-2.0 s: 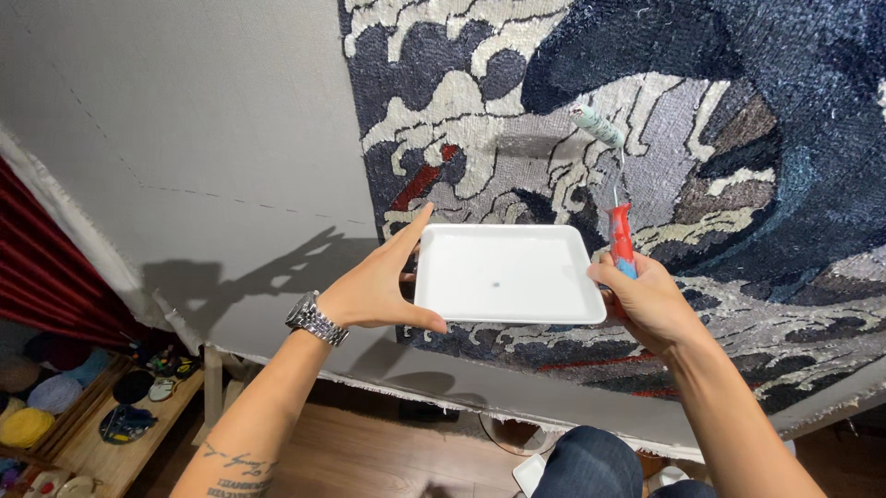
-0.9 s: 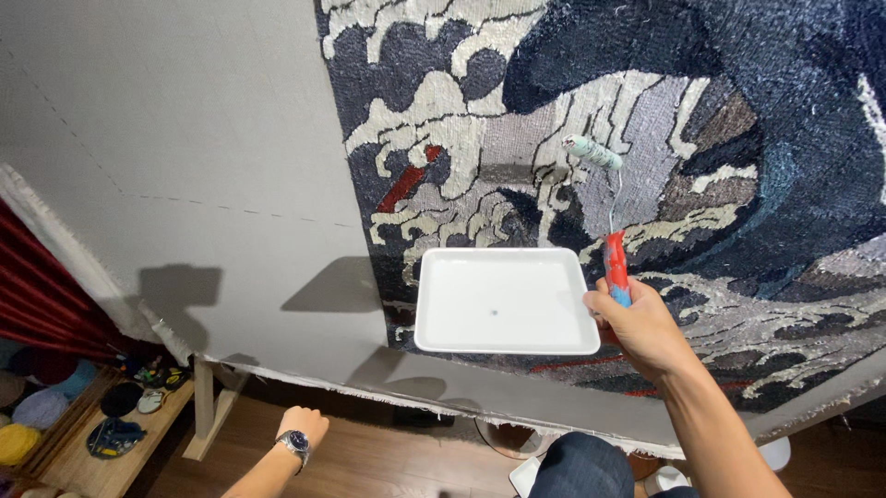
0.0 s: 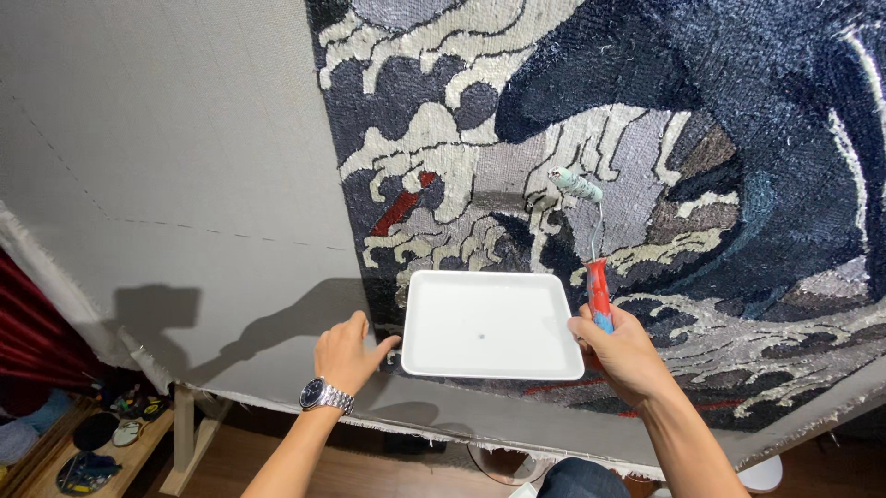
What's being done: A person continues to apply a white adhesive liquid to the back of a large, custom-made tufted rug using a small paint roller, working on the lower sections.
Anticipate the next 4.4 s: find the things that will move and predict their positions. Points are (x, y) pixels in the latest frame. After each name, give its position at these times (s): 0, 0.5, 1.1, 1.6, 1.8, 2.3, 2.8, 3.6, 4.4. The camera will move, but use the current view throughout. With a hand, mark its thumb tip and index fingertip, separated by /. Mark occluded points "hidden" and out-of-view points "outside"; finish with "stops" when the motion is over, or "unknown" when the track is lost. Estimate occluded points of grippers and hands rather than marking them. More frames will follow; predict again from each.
white plastic tray: (491, 325) (490, 331) (478, 337) (456, 331) (451, 325) (451, 329) (444, 326) (440, 320) (461, 277)
small paint roller with red handle: (597, 260) (594, 266) (579, 266) (561, 278) (538, 310) (515, 329) (515, 324) (526, 314) (549, 257)
left hand: (394, 342)/(362, 344) (398, 334)/(366, 276) (379, 306)/(446, 314) (371, 304)/(425, 299) (367, 301)/(419, 288) (367, 309)/(417, 293) (361, 309)/(409, 293) (354, 304)/(406, 288) (377, 259)/(426, 245)
right hand: (570, 328)/(583, 326) (569, 331)/(583, 331) (556, 331)/(580, 333) (573, 320)/(610, 346) (568, 348)/(575, 347) (552, 357)/(541, 352) (551, 352)/(547, 349) (559, 327)/(565, 357) (587, 294)/(576, 269)

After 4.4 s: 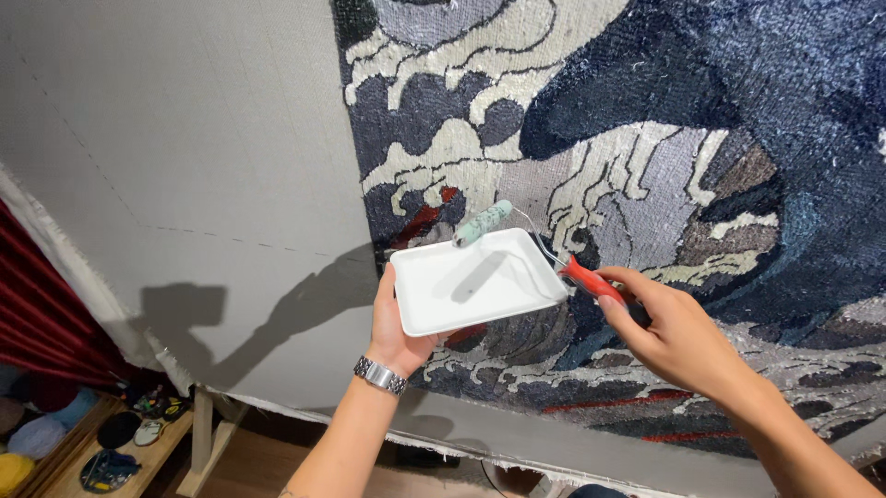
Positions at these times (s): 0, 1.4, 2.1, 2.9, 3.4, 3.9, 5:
white plastic tray: (476, 282) (469, 263) (455, 272) (435, 278) (432, 281) (419, 283) (427, 289)
small paint roller with red handle: (565, 264) (566, 173) (536, 170) (507, 162) (472, 167) (470, 162) (477, 187)
left hand: (393, 262)/(441, 250) (388, 244)/(433, 243) (377, 253)/(420, 254) (356, 264)/(402, 263) (354, 266)/(399, 264) (341, 271)/(386, 269) (349, 275)/(393, 272)
right hand: (603, 302)/(592, 276) (596, 211)/(597, 182) (567, 206)/(569, 182) (539, 191)/(542, 183) (505, 197)/(502, 182) (504, 190)/(505, 178) (512, 219)/(514, 211)

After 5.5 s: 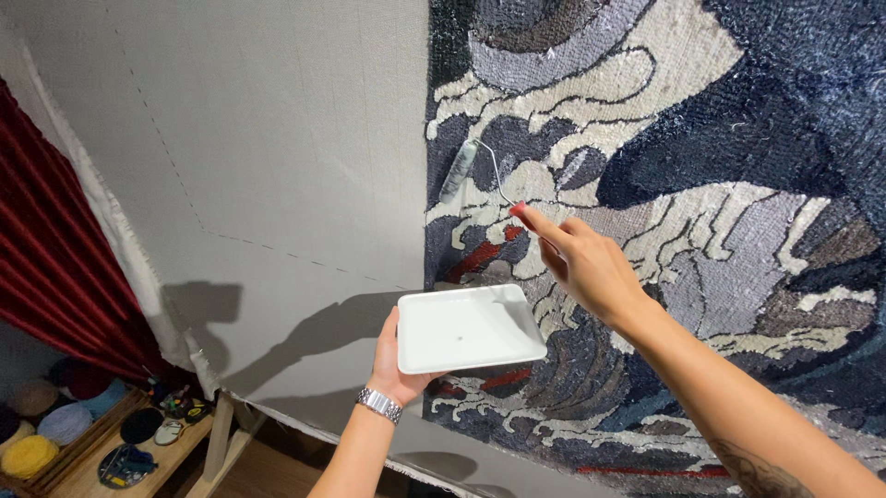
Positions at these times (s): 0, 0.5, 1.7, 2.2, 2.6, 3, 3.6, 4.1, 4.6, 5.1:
white plastic tray: (469, 328) (447, 337) (389, 361) (370, 363) (365, 357) (363, 346) stops
small paint roller with red handle: (512, 208) (521, 249) (483, 290) (471, 277) (471, 243) (471, 218) (472, 239) (473, 253) (471, 244) (466, 239)
left hand: (395, 307)/(435, 308) (378, 316)/(419, 315) (325, 342)/(364, 338) (305, 346)/(343, 341) (300, 342)/(336, 338) (297, 330)/(333, 327) stops
right hand: (544, 247)/(521, 212) (518, 294)/(525, 273) (468, 316)/(470, 334) (455, 300)/(455, 316) (457, 269)/(454, 285) (455, 246)/(455, 263) (460, 264)/(462, 282) (461, 279)/(466, 298) (460, 269)/(461, 285) (457, 267)/(457, 283)

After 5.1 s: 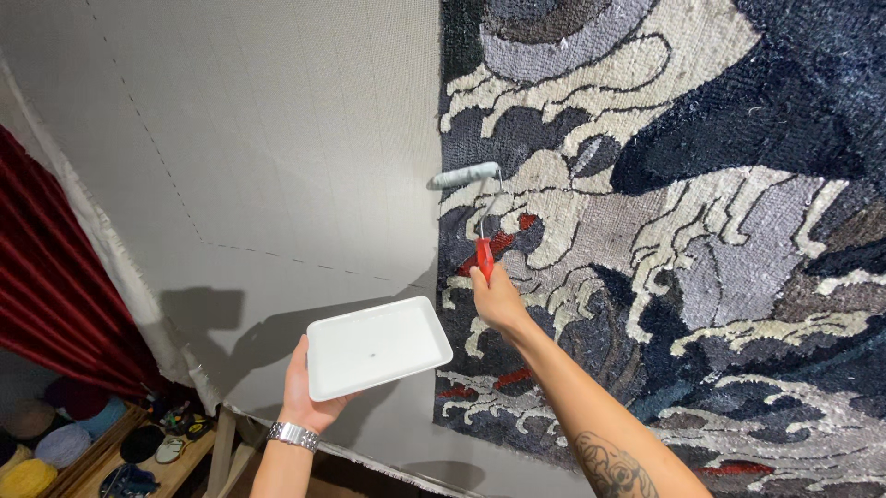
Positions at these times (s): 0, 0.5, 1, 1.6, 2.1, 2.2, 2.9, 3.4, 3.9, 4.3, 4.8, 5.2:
white plastic tray: (378, 347) (379, 351) (372, 352) (370, 353) (373, 352) (373, 356) (408, 357) (419, 357) (464, 353) (482, 343) stops
small paint roller with red handle: (483, 238) (470, 170) (491, 203) (497, 182) (514, 209) (527, 236) (547, 266) (582, 236) (662, 294) (625, 213) (628, 228) (631, 254)
left hand: (308, 335)/(345, 330) (314, 334)/(350, 329) (302, 338)/(342, 333) (298, 340)/(337, 333) (300, 339)/(341, 333) (304, 341)/(340, 336) (342, 337)/(381, 335) (351, 336)/(389, 335) (399, 327)/(438, 327) (417, 314)/(453, 314) (424, 319)/(461, 319) (419, 318)/(454, 316)
right hand: (476, 268)/(476, 283) (458, 200)/(465, 221) (480, 230)/(474, 249) (483, 209)/(485, 230) (503, 235)/(500, 255) (517, 260)/(521, 283) (548, 298)/(554, 311) (597, 264)/(618, 264) (676, 326)/(693, 332) (634, 248)/(636, 262) (629, 259)/(628, 277) (630, 286)/(632, 303)

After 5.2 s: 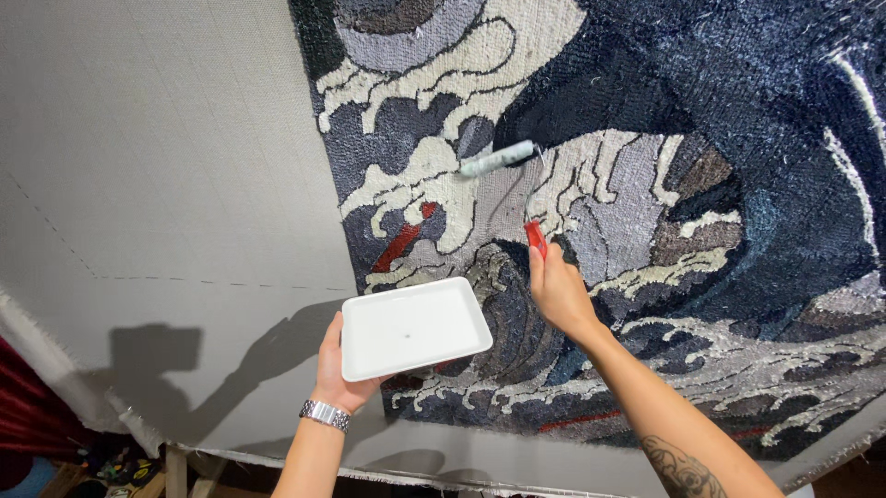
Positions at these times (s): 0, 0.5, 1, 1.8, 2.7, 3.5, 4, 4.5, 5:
white plastic tray: (414, 328) (414, 327) (411, 332) (418, 327) (419, 331) (420, 331) (420, 330) (431, 333) (440, 331)
small paint roller with red handle: (530, 223) (508, 178) (501, 165) (487, 164) (490, 174) (478, 173) (598, 191) (498, 174) (607, 191)
left hand: (343, 313)/(381, 306) (343, 313)/(380, 307) (340, 317)/(379, 312) (346, 312)/(385, 309) (349, 314)/(390, 315) (345, 313)/(387, 312) (348, 314)/(390, 308) (359, 312)/(399, 312) (367, 310)/(407, 311)
right hand: (533, 252)/(538, 267) (505, 208)/(509, 230) (503, 196)/(508, 215) (488, 196)/(510, 211) (501, 203)/(528, 212) (492, 198)/(519, 201) (616, 211)/(651, 215) (518, 194)/(546, 191) (630, 213)/(661, 214)

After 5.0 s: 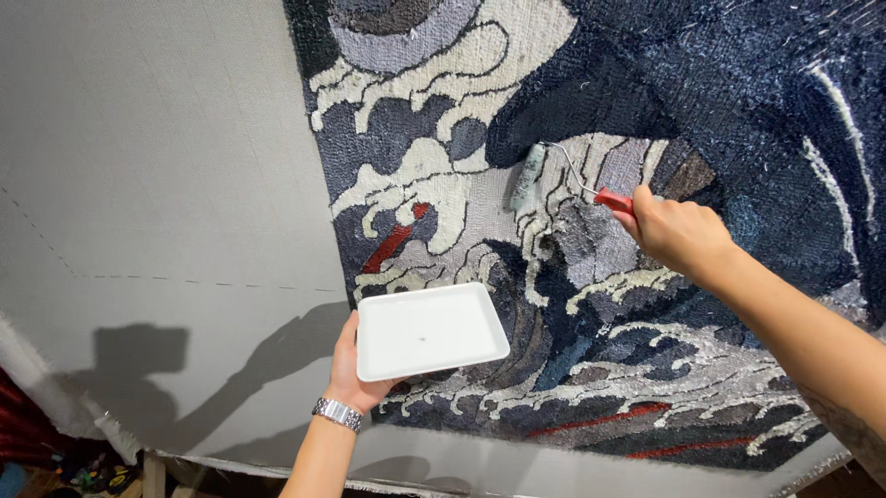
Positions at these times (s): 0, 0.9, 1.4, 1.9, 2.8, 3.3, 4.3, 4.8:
white plastic tray: (431, 331) (428, 320) (429, 323) (416, 317) (406, 322) (404, 318) (397, 318) (393, 323)
small paint roller with red handle: (597, 195) (535, 189) (541, 236) (503, 157) (498, 185) (488, 160) (468, 122) (490, 198)
left hand: (358, 308)/(398, 310) (356, 298)/(395, 301) (358, 302)/(398, 304) (345, 300)/(385, 294) (336, 304)/(376, 298) (332, 303)/(371, 298) (323, 305)/(363, 300) (321, 309)/(361, 304)
right hand: (619, 216)/(649, 218) (548, 212)/(576, 216) (537, 260)/(553, 275) (498, 182)/(507, 204) (496, 210)/(505, 227) (486, 186)/(498, 205) (465, 147)/(470, 171) (490, 220)/(500, 240)

